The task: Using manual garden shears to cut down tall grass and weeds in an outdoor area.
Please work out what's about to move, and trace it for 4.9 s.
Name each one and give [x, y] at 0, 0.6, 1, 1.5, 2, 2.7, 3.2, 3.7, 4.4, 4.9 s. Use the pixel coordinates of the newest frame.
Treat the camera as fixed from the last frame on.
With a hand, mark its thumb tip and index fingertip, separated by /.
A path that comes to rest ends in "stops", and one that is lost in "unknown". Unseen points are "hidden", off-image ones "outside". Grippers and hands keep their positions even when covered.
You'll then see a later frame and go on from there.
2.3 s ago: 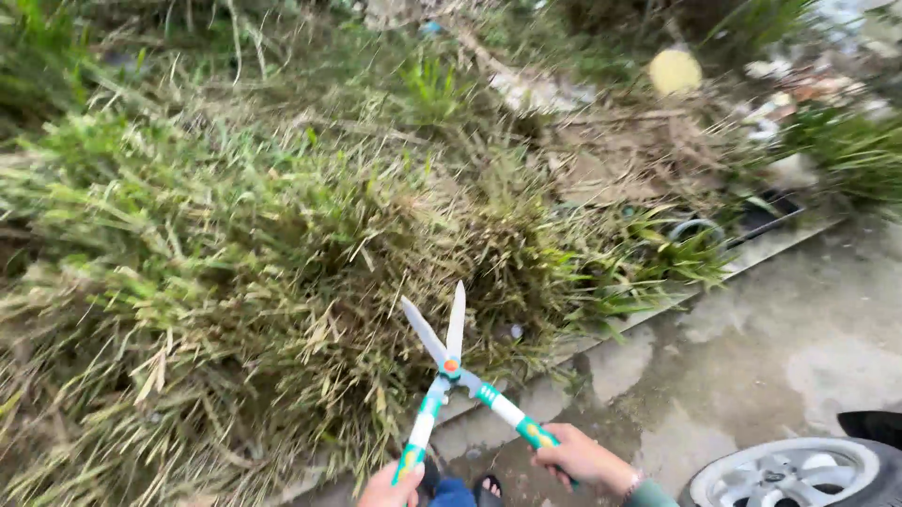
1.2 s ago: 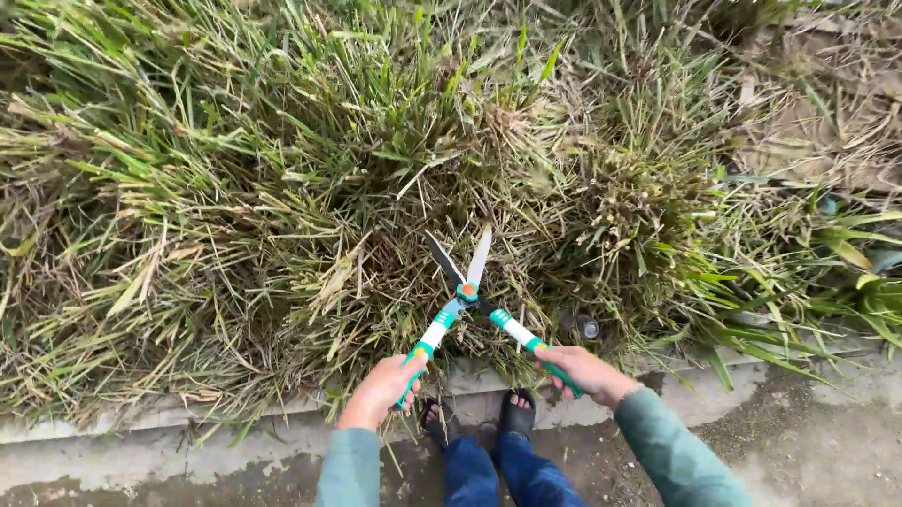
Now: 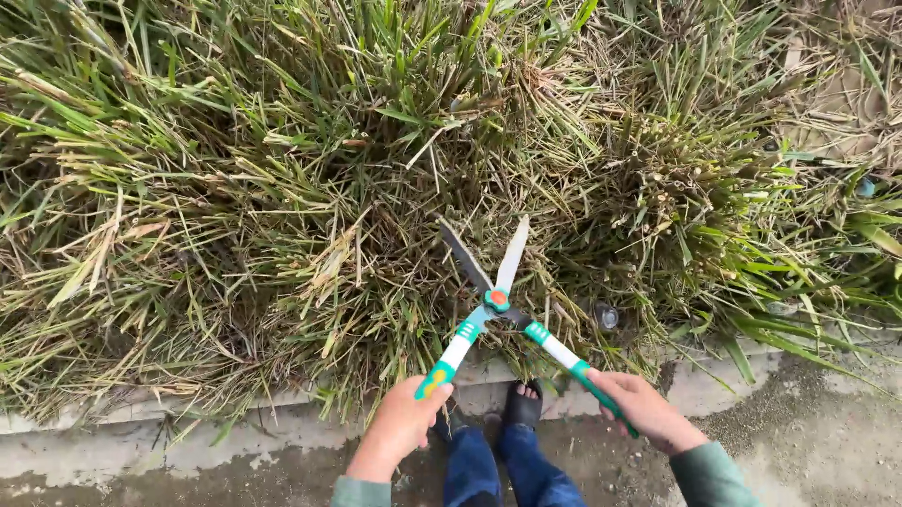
teal and white garden shears: [498, 300] [478, 271] [475, 278] [482, 286] [450, 275] [557, 317] [736, 362] [805, 332] [694, 126] [608, 41]
left hand: [445, 385]/[441, 406] [448, 340]/[444, 367] [458, 356]/[457, 380] [425, 364]/[429, 380] [406, 339]/[402, 350] [516, 418]/[498, 414] outside outside [640, 213]/[626, 231] [567, 113]/[561, 135]
right hand: [590, 374]/[578, 392] [515, 355]/[508, 380] [524, 356]/[519, 380] [559, 357]/[579, 385] [516, 329]/[522, 344] [647, 411]/[633, 413] [802, 500]/[778, 481] outside/[842, 490] [792, 224]/[753, 240] [691, 107]/[674, 135]

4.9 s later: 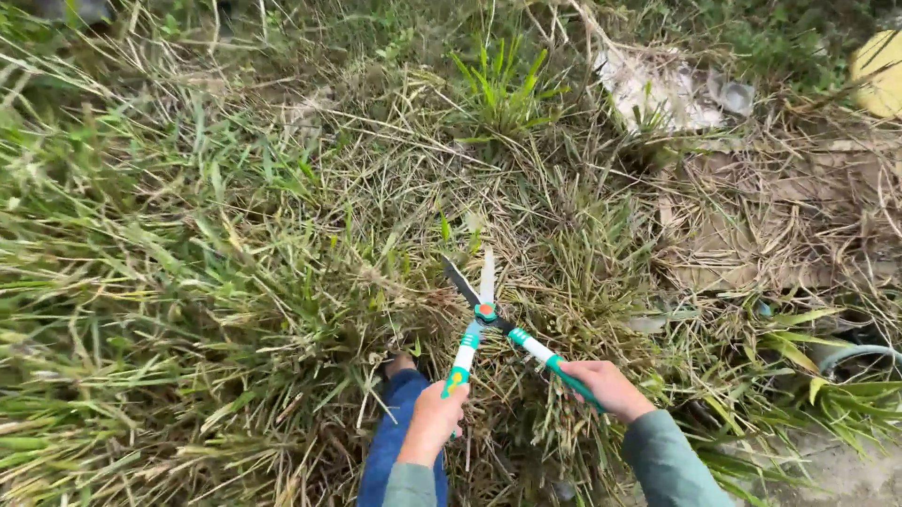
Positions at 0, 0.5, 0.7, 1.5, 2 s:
teal and white garden shears: [486, 311] [460, 278] [449, 278] [415, 305] [394, 278]
left hand: [463, 385]/[462, 401] [433, 329]/[429, 339] [441, 325]/[434, 332] [373, 372]/[381, 399] [375, 339]/[375, 356]
right hand: [562, 365]/[557, 381] [514, 325]/[516, 343] [494, 324]/[500, 341] [508, 329]/[500, 345] [458, 307]/[460, 326]

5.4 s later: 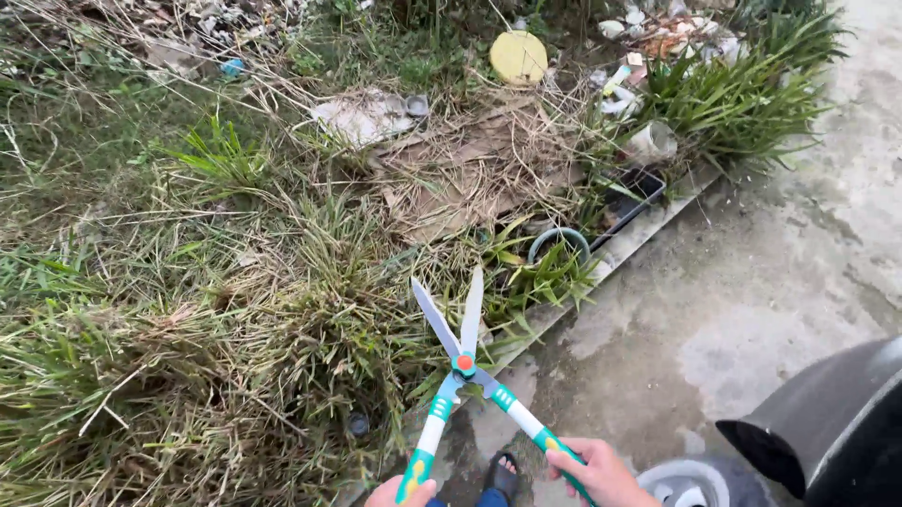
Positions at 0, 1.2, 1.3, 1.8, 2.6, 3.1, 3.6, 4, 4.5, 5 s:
teal and white garden shears: [464, 365] [523, 115] [496, 113] [359, 115] [343, 126] [310, 111] [264, 129] [258, 142] [252, 136] [241, 136]
right hand: [548, 455]/[548, 468] [604, 150]/[608, 167] [571, 134]/[576, 149] [400, 95]/[412, 102] [372, 101]/[385, 107] [340, 78]/[350, 90] [310, 115]/[322, 121] [296, 138]/[312, 146] [290, 105]/[304, 109] [271, 113]/[288, 117]

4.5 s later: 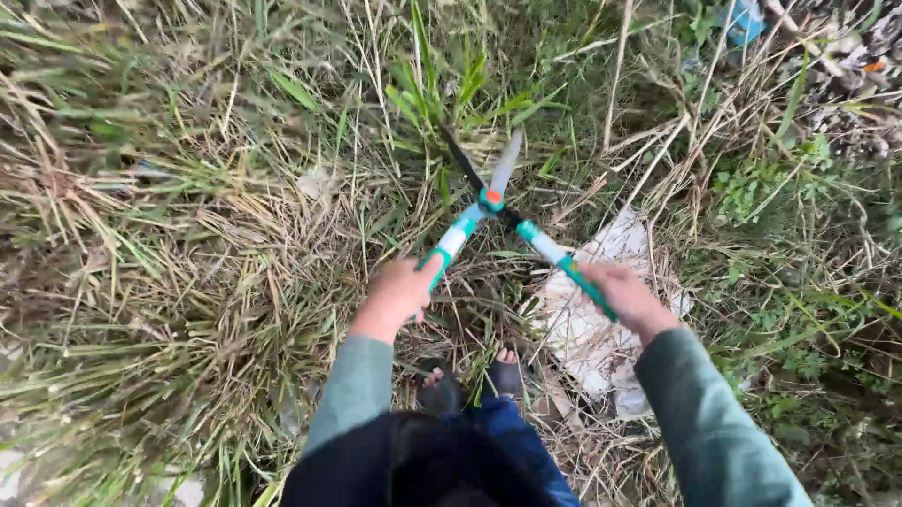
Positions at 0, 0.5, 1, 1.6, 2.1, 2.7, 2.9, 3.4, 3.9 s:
teal and white garden shears: [492, 199] [485, 178] [502, 202] [444, 183] [452, 177] [444, 182] [441, 211] [426, 200] [412, 212]
left hand: [441, 255]/[422, 276] [451, 236]/[443, 260] [453, 277]/[451, 303] [423, 256]/[419, 278] [387, 242]/[385, 260] [388, 253]/[384, 280] [404, 308]/[408, 329] [425, 270]/[434, 286] [394, 293]/[418, 307]
right hand: [578, 268]/[576, 289] [554, 231]/[555, 254] [610, 250]/[604, 283] [528, 231]/[526, 248] [553, 204]/[550, 217] [550, 214]/[553, 225] [535, 235]/[539, 232] [491, 230]/[493, 230] [473, 228]/[475, 222]

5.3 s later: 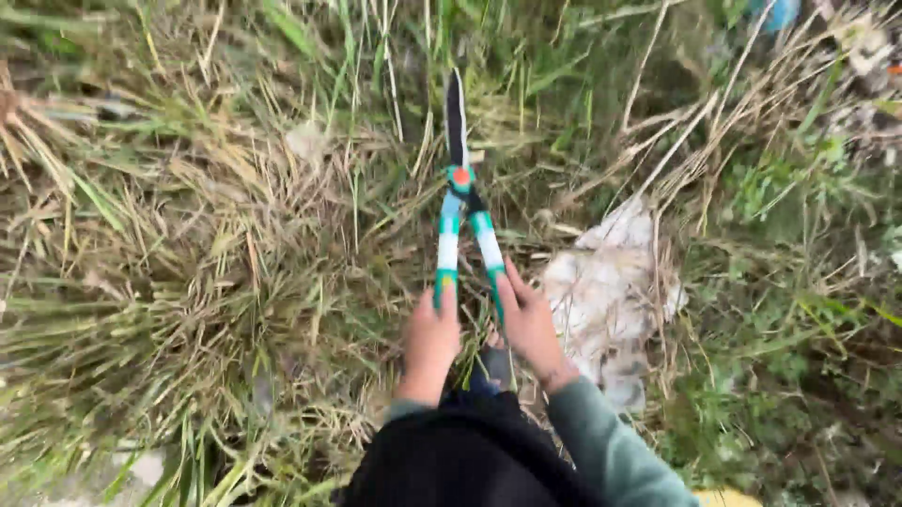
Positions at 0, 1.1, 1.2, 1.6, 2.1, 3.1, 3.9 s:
teal and white garden shears: [461, 179] [477, 259] [483, 257] [465, 201] [457, 190] [460, 199] [448, 140]
left hand: [448, 269]/[432, 281] [431, 332]/[416, 343] [423, 338]/[408, 346] [413, 277]/[397, 292] [398, 265]/[381, 277] [414, 273]/[393, 295] [396, 220]/[384, 233]
right hand: [500, 271]/[503, 255] [543, 336]/[547, 319] [559, 345]/[558, 326] [553, 261]/[551, 247] [536, 259]/[537, 245] [544, 273]/[543, 264] [529, 204]/[528, 189]

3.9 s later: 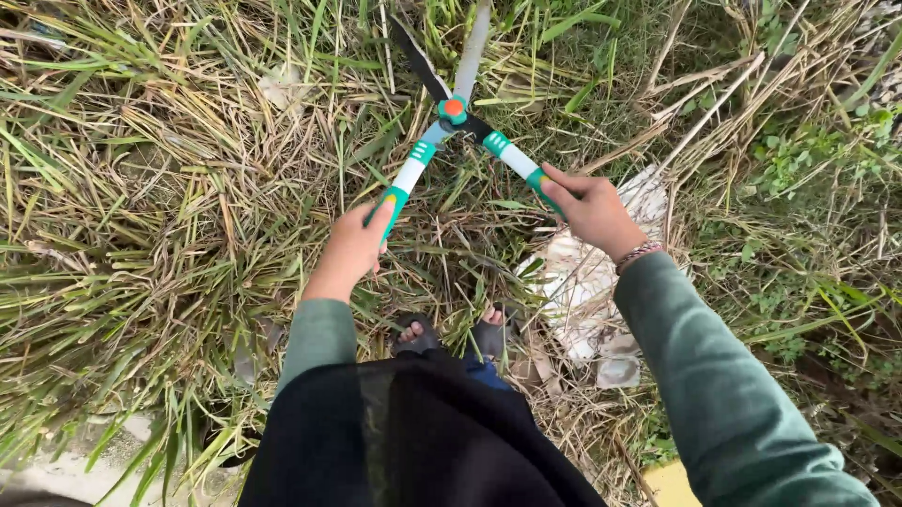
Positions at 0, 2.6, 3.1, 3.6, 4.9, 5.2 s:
teal and white garden shears: [452, 110] hidden hidden hidden outside outside
left hand: [389, 204]/[376, 215] outside outside outside outside outside

